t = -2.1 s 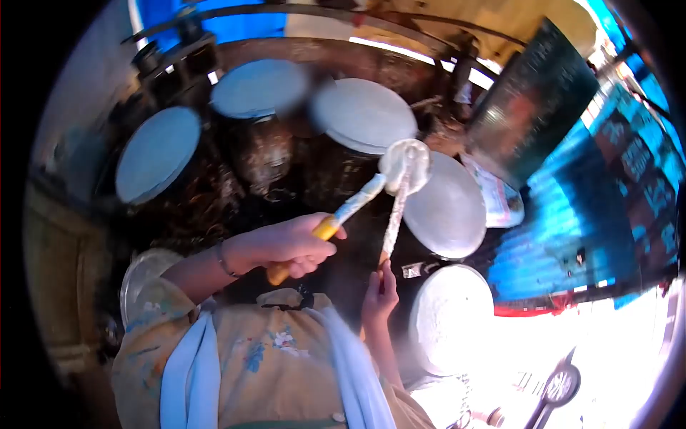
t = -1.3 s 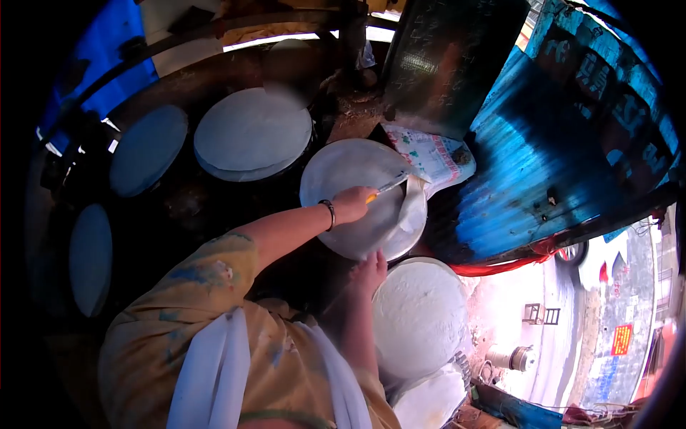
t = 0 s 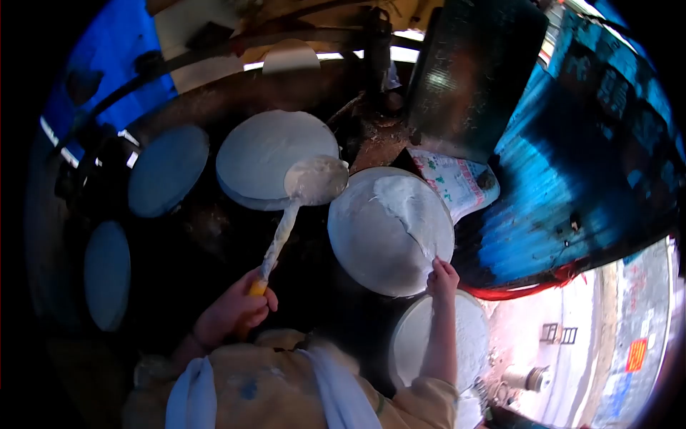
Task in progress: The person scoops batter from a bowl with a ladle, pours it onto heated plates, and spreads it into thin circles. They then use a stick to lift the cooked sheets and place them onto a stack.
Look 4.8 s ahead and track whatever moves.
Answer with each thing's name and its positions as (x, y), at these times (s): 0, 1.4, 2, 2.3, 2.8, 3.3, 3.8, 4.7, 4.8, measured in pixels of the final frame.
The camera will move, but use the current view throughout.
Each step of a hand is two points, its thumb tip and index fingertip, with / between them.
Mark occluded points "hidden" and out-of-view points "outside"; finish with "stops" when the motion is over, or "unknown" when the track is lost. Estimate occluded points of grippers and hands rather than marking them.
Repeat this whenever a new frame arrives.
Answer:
metal ladle with yellow handle: (284, 228) (266, 242) (277, 251) (281, 263) (251, 299) (200, 326) (223, 322) (292, 305) (313, 303)
flat wooden spreading stick: (421, 247) (395, 259) (417, 235) (406, 277) (371, 266) (383, 309) (417, 298) (401, 300) (407, 293)
left hand: (268, 299)/(275, 269) (264, 309)/(271, 281) (279, 311)/(283, 284) (285, 311)/(289, 289) (250, 343)/(258, 323) (207, 370)/(214, 350) (224, 367)/(232, 345) (267, 355)/(287, 329) (288, 347)/(310, 322)
right hand: (426, 261)/(425, 257) (418, 274)/(416, 277) (428, 258)/(424, 259) (429, 289)/(425, 289) (371, 290)/(370, 280) (370, 317)/(364, 325) (415, 297)/(406, 297) (397, 303)/(399, 294) (402, 305)/(401, 298)

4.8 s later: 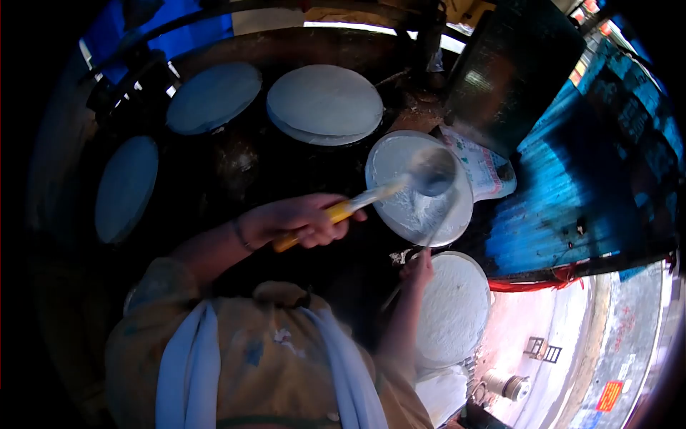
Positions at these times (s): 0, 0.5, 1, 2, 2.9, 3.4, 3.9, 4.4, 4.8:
metal ladle with yellow handle: (371, 196) (387, 220) (380, 165) (109, 297) (169, 347) (170, 349) (175, 358) (190, 336) hidden
flat wooden spreading stick: (430, 241) (390, 222) (439, 201) (426, 200) (149, 201) (136, 164) (147, 253) (341, 270) (411, 291)
left hand: (338, 234)/(359, 220) (391, 256)/(383, 248) (387, 177)/(384, 183) (123, 312)/(123, 306) (161, 340)/(163, 341) (163, 343)/(165, 344) (174, 354)/(175, 359) (197, 340)/(196, 341) (205, 330)/(206, 330)
right hand: (423, 251)/(423, 246) (382, 257)/(383, 249) (424, 223)/(430, 213) (419, 221)/(429, 216) (149, 202)/(150, 196) (145, 172)/(140, 162) (172, 272)/(155, 261) (337, 303)/(338, 303) (415, 315)/(419, 312)

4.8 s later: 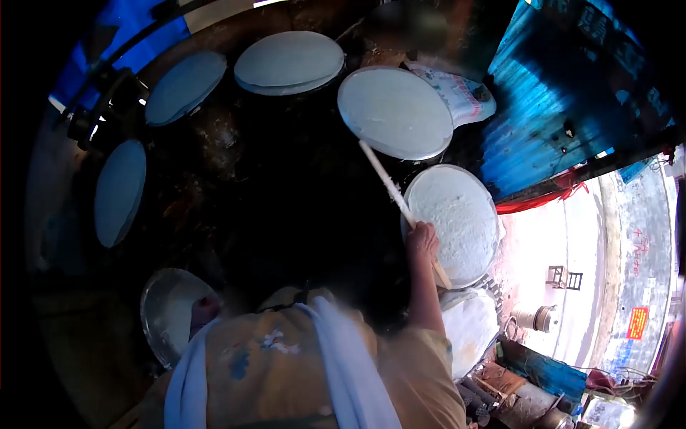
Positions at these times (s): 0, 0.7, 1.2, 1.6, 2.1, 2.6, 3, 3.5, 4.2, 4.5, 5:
metal ladle with yellow handle: hidden hidden hidden hidden (191, 318) (205, 340) (156, 367) (154, 391) (147, 376) (151, 340) (357, 253)
flat wooden spreading stick: (403, 207) (534, 343) (430, 380) (387, 336) (302, 234) (237, 307) (182, 317) (150, 318) (171, 299) (182, 295) (407, 264)
thin round cooked sheet: (453, 224) (531, 283) (463, 328) stops
left hand: (214, 301)/(215, 301) (209, 293)/(211, 298) (206, 289)/(208, 293) (219, 316)/(217, 319) (209, 336)/(205, 331) (217, 349)/(216, 343) (186, 385)/(179, 373) (166, 401)/(162, 388) (166, 393)/(162, 378) (171, 364)/(167, 348) (339, 306)/(345, 283)
right hand: (414, 231)/(417, 228) (533, 334)/(531, 333) (424, 372)/(419, 371) (369, 296)/(365, 297) (307, 273)/(311, 265) (247, 310)/(242, 305) (208, 322)/(201, 315) (178, 331)/(182, 329) (195, 313)/(194, 314) (212, 310)/(201, 299) (391, 303)/(400, 293)

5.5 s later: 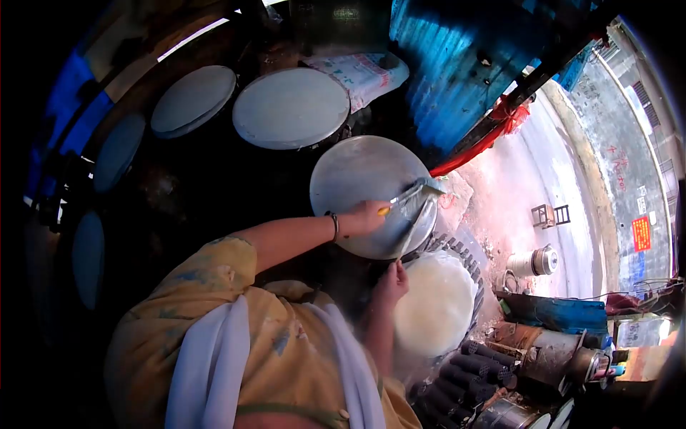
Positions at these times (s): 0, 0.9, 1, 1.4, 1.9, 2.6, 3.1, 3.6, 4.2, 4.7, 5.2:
metal ladle with yellow handle: (404, 196) (301, 183) (293, 180) (269, 183) (256, 161) (262, 160) (260, 168) (276, 188) (190, 253) (185, 254) (219, 243)
flat wooden spreading stick: (405, 242) (389, 203) (373, 200) (386, 211) (406, 194) (387, 220) (397, 192) (397, 218) (317, 245) (345, 261) (397, 275)
left hand: (382, 218)/(391, 206) (284, 212)/(288, 199) (270, 216)/(277, 203) (251, 226)/(261, 217) (247, 216)/(252, 201) (251, 222)/(261, 201) (256, 223)/(263, 204) (270, 233)/(277, 219) (195, 295)/(203, 275) (193, 296)/(200, 276) (219, 287)/(230, 268)
right hand: (391, 266)/(394, 262) (385, 221)/(385, 221) (381, 220)/(380, 220) (399, 230)/(396, 230) (409, 211)/(407, 215) (412, 221)/(408, 224) (407, 212)/(404, 215) (406, 240)/(402, 238) (310, 258)/(308, 261) (335, 281)/(330, 282) (391, 290)/(388, 289)

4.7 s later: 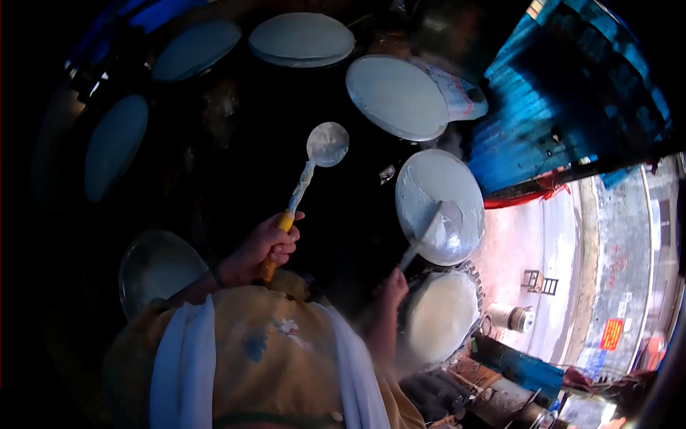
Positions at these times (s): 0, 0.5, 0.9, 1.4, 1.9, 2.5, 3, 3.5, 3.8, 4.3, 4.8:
metal ladle with yellow handle: (301, 188) (357, 195) (369, 212) (376, 212) (460, 207) (413, 216) (434, 177) (290, 179) (212, 176) (154, 120) (137, 128)
flat wooden spreading stick: (412, 252) (438, 280) (432, 259) (427, 247) (429, 265) (410, 231) (445, 222) (452, 256) (418, 250) (356, 130) (263, 54)
left hand: (294, 236)/(304, 217) (343, 237)/(349, 222) (349, 248)/(358, 235) (360, 247)/(367, 234) (444, 235)/(443, 226) (414, 242)/(407, 245) (436, 185)/(438, 188) (285, 199)/(292, 200) (207, 194)/(209, 193) (164, 157)/(167, 151) (145, 146)/(148, 139)
right hand: (397, 266)/(390, 266) (430, 290)/(425, 289) (427, 262)/(426, 256) (420, 263)/(423, 257) (420, 276)/(419, 269) (415, 247)/(411, 241) (433, 240)/(441, 232) (446, 261)/(447, 261) (411, 258)/(412, 252) (342, 149)/(343, 146) (267, 68)/(268, 67)

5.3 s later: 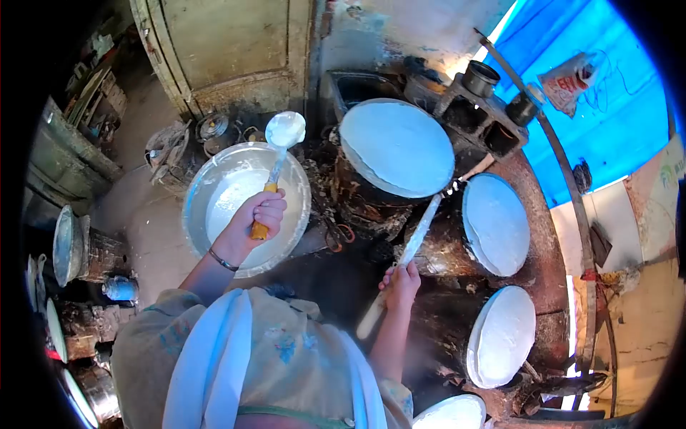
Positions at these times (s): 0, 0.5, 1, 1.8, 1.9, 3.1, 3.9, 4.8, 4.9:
metal ladle with yellow handle: (274, 173) (208, 158) (189, 162) (201, 155) (205, 158) (240, 176) (288, 212) (249, 230) (241, 223)
flat wooden spreading stick: (406, 255) (327, 224) (333, 165) (350, 125) (339, 117) (523, 376) outside hidden hidden
thin round cooked sheet: (398, 147) (398, 147) (393, 138) (389, 135) (389, 135) (466, 338) outside outside hidden
left hand: (275, 192)/(277, 191) (209, 180)/(212, 178) (195, 181)/(196, 178) (205, 173)/(206, 170) unknown
right hand: (400, 265)/(400, 258) (328, 237)/(323, 230) (335, 154)/(335, 153) (358, 142)/(365, 143) (345, 137)/(355, 137) (508, 389)/(511, 383) outside outside (284, 421)/(291, 421)

